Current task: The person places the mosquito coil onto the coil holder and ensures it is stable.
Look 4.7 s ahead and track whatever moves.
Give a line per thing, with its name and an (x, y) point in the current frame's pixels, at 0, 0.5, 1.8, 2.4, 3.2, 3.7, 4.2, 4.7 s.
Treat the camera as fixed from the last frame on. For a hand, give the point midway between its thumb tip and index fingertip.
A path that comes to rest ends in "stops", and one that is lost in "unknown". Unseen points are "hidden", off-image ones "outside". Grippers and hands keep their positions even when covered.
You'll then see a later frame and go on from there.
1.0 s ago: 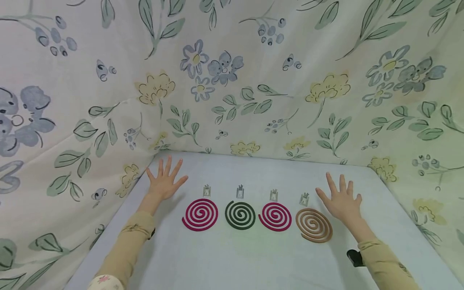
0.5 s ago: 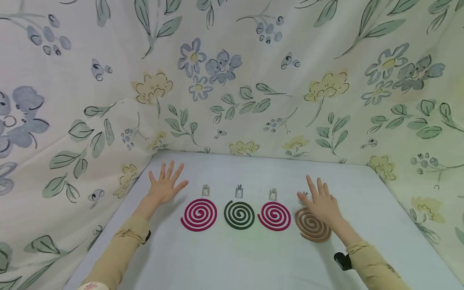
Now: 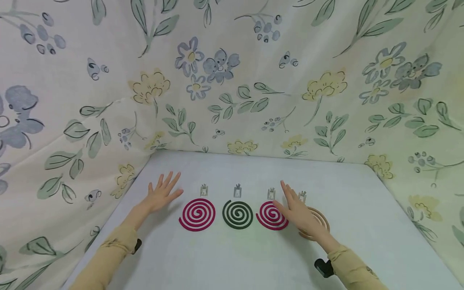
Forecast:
left hand: (179, 182) (182, 186) (185, 204) stops
right hand: (278, 194) (256, 198) (226, 210) (215, 221) (211, 222) (212, 222) (210, 219) (210, 215)

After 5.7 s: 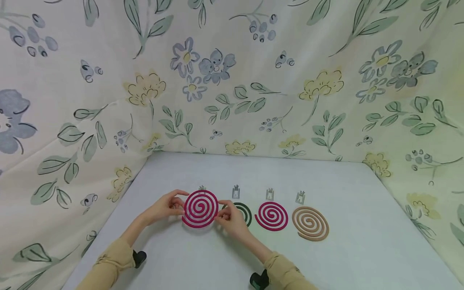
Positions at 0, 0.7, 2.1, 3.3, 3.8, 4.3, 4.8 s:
magenta spiral mosquito coil: (200, 209) (204, 193) (200, 187) stops
left hand: (186, 205) (187, 192) (185, 186) (186, 187) stops
right hand: (215, 212) (219, 197) (213, 192) stops

